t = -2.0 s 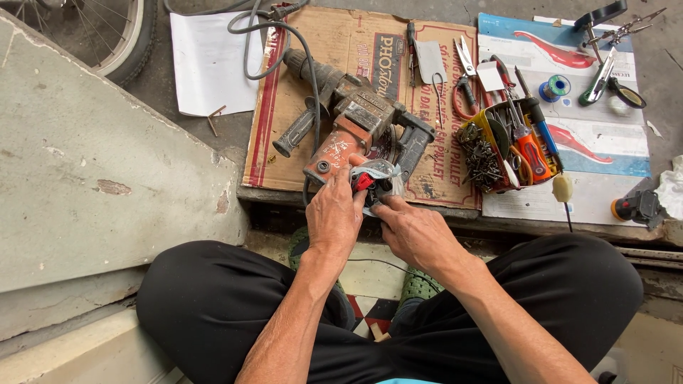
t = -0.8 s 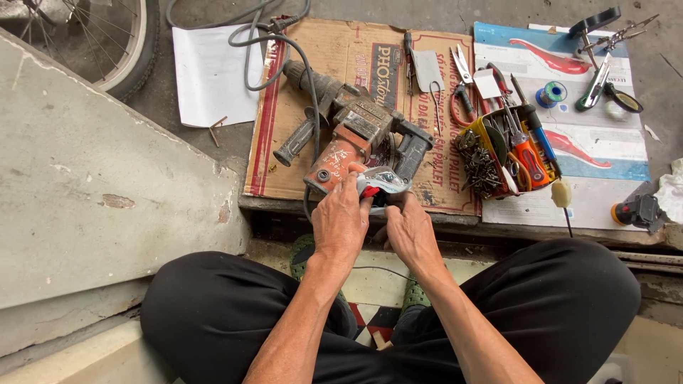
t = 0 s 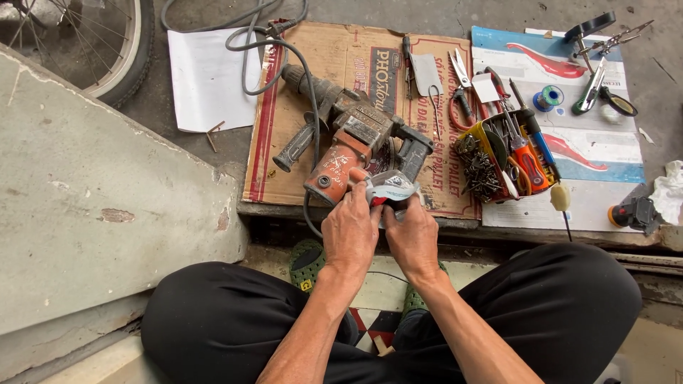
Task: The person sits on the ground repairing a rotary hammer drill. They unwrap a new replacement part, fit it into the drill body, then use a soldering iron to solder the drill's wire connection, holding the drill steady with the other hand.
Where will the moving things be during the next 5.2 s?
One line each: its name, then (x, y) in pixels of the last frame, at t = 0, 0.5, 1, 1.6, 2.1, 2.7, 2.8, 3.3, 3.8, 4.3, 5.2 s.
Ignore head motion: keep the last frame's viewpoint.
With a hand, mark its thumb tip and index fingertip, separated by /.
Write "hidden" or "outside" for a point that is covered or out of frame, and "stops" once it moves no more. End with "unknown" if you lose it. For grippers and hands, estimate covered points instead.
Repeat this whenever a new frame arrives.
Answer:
plastic iMask bag of spare parts: (390, 191) (394, 198) (388, 193) (384, 196) (374, 137) (237, 109) (244, 106) stops
small rectangular carbon brush holder: hidden hidden hidden hidden hidden hidden (261, 114) (426, 167) (443, 187) (417, 202) hidden
small round black brush cap: hidden hidden hidden hidden hidden hidden hidden hidden (452, 197) (445, 192) (437, 191)
left hand: (382, 209)/(365, 187) (382, 209)/(368, 189) (378, 209)/(365, 186) (376, 203)/(364, 186) (344, 125)/(351, 115) (231, 96)/(234, 99) (245, 99)/(260, 96) (422, 172)/(415, 144) (440, 193)/(437, 166) (413, 202)/(412, 184) (383, 211)/(385, 206)
right hand: (387, 208)/(397, 202) (404, 210)/(400, 210) (407, 193)/(407, 200) (406, 194)/(408, 201) (402, 158)/(407, 118) (451, 112)/(446, 93) (458, 113)/(445, 101) (433, 185)/(434, 165) (451, 210)/(449, 194) (439, 196)/(443, 193) (536, 148)/(539, 157)

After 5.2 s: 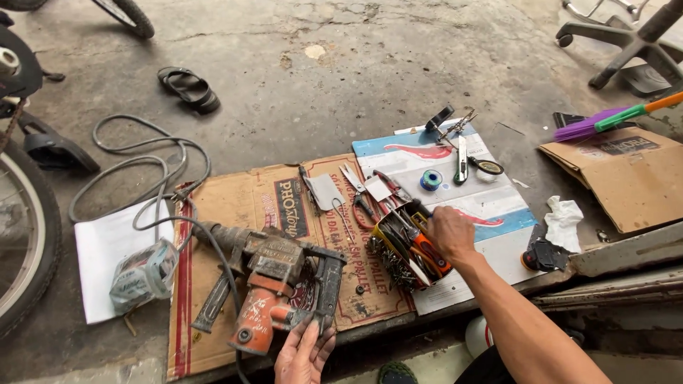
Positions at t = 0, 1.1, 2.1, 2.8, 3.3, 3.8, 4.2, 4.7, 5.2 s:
blue-handled soldering iron: (426, 213) (405, 360) (394, 363) (391, 362) (391, 362) (389, 363) (403, 360) (389, 365) (384, 371)
left hand: (310, 329)/(314, 319) (285, 372)/(284, 358) (289, 367)/(286, 361) (293, 367)/(292, 360) (295, 370)/(294, 359) (296, 369)/(295, 360) (288, 372)/(289, 365) (290, 371)/(291, 366) (294, 373)/(295, 367)
right hand: (434, 216)/(440, 223) (405, 368)/(402, 340) (382, 367)/(390, 351) (380, 365)/(387, 351) (382, 365)/(389, 350) (378, 368)/(384, 354) (393, 361)/(399, 350) (378, 368)/(385, 355) (374, 374)/(381, 359)

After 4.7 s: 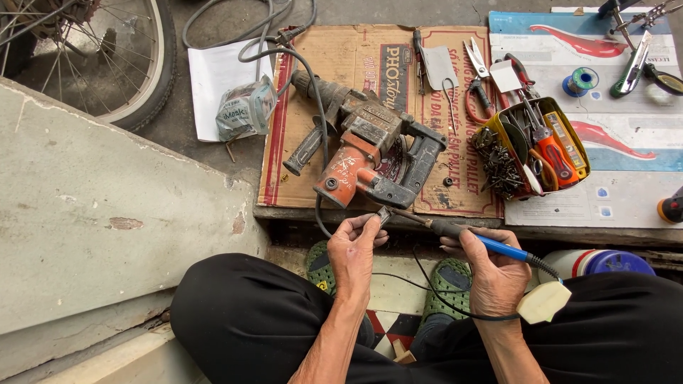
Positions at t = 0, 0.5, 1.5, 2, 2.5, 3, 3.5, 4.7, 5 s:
blue-handled soldering iron: (478, 239) (472, 241) (511, 244) (478, 244) (476, 227) (404, 204) (390, 211) (396, 217) (396, 217)
small rectangular carbon brush holder: (383, 215) (386, 215) (454, 257) hidden hidden hidden hidden hidden hidden
left hand: (376, 220)/(375, 219) (381, 222)/(380, 219) (441, 254)/(456, 241) (464, 232)/(473, 232) (454, 219)/(462, 221) (381, 200)/(389, 195) (368, 208)/(379, 200) (384, 216)/(391, 202) (383, 215)/(390, 203)
right hand: (465, 239)/(474, 232) (461, 242)/(470, 232) (492, 253)/(502, 234) (537, 268)/(528, 224) (478, 270)/(493, 238) (527, 265)/(516, 224) (517, 255)/(500, 236) (505, 251)/(489, 236) (503, 253)/(489, 235)

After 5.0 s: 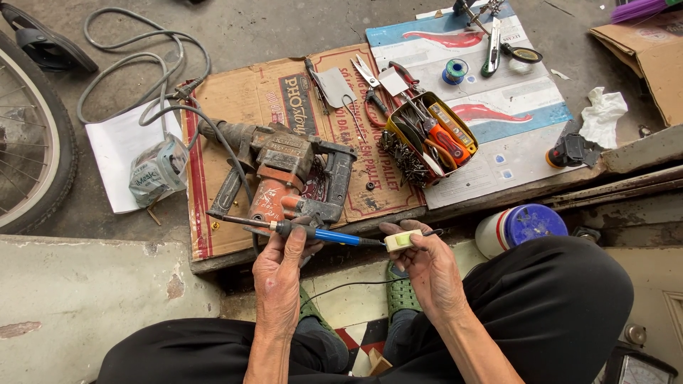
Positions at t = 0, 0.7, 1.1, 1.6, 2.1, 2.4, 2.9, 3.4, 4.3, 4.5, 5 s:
blue-handled soldering iron: (317, 233) (317, 229) (352, 229) (478, 215) outside outside (681, 195) (596, 188) (547, 200) (542, 203) (535, 205)
small rectangular carbon brush holder: hidden hidden hidden hidden (389, 200) (384, 210) (378, 213) (360, 221) (373, 232) (377, 230) (379, 235)
left hand: (300, 235)/(308, 221) (299, 232)/(307, 225) (329, 229)/(343, 227) (438, 196)/(450, 197) (380, 212)/(380, 193) (374, 217)/(377, 205) (377, 219)/(374, 205) (355, 219)/(360, 214) (372, 232)/(374, 223) (374, 230)/(377, 221) (377, 222)/(385, 230)
right hand: (417, 238)/(405, 224) (422, 232)/(405, 218) (407, 256)/(407, 208) (473, 215)/(464, 179) outside outside (666, 187)/(655, 170) (586, 180)/(575, 167) (538, 196)/(534, 181) (531, 201)/(525, 185) (525, 202)/(519, 189)

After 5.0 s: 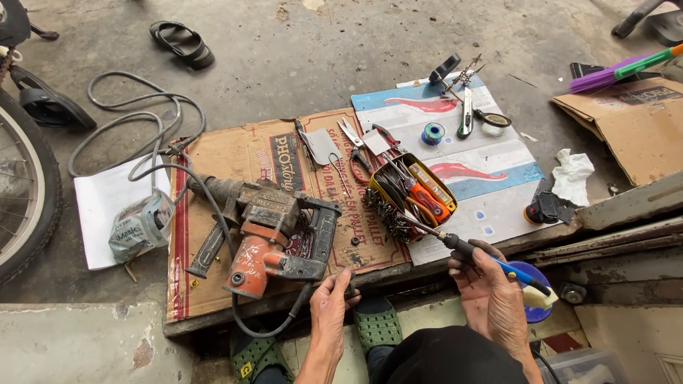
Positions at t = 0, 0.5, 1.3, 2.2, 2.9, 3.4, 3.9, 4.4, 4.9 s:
blue-handled soldering iron: (490, 258) (465, 277) (411, 270) (405, 275) (399, 275) (398, 279) (414, 271) (446, 271) (567, 267)
small rectangular carbon brush holder: (349, 286) (343, 253) hidden hidden hidden hidden hidden hidden hidden
small round black brush cap: (354, 241) (354, 241) (357, 242) (356, 247) (355, 247) (354, 248) (355, 248) (357, 232) (394, 242)
left hand: (347, 272)/(355, 280) (354, 254)/(343, 241) (356, 257)/(353, 244) (356, 260)/(353, 247) (355, 260)/(353, 249) (356, 261)/(352, 249) (358, 263)/(352, 248) (359, 245)/(355, 234) (388, 249)/(381, 232)
right hand: (480, 256)/(476, 241) (449, 279)/(452, 262) (401, 276)/(400, 262) (395, 281)/(393, 265) (389, 281)/(384, 263) (387, 285)/(382, 265) (402, 276)/(403, 262) (434, 275)/(435, 258) (553, 266)/(548, 244)

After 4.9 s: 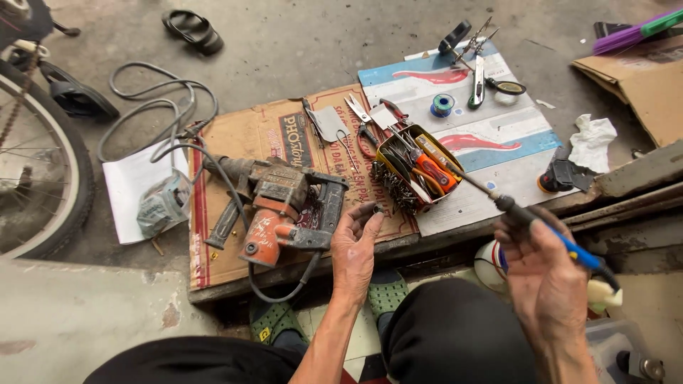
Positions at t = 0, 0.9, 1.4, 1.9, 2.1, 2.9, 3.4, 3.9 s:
blue-handled soldering iron: (546, 229) (374, 267) (361, 241) (359, 243) (353, 239) (312, 233) (294, 239) (292, 240)
small round black brush cap: (377, 209) (258, 277) (208, 294) (149, 283) (216, 273) (231, 252) stops
left hand: (379, 220)/(374, 205) (255, 290)/(255, 275) (208, 305)/(205, 296) (140, 303)/(140, 277) (211, 284)/(211, 267) (223, 260)/(227, 251) stops
right hand: (532, 229)/(531, 209) (365, 274)/(367, 246) (352, 249)/(355, 229) (348, 244)/(351, 229) (343, 240)/(345, 227) (305, 233)/(308, 226) (285, 246)/(288, 234) (283, 246)/(286, 235)

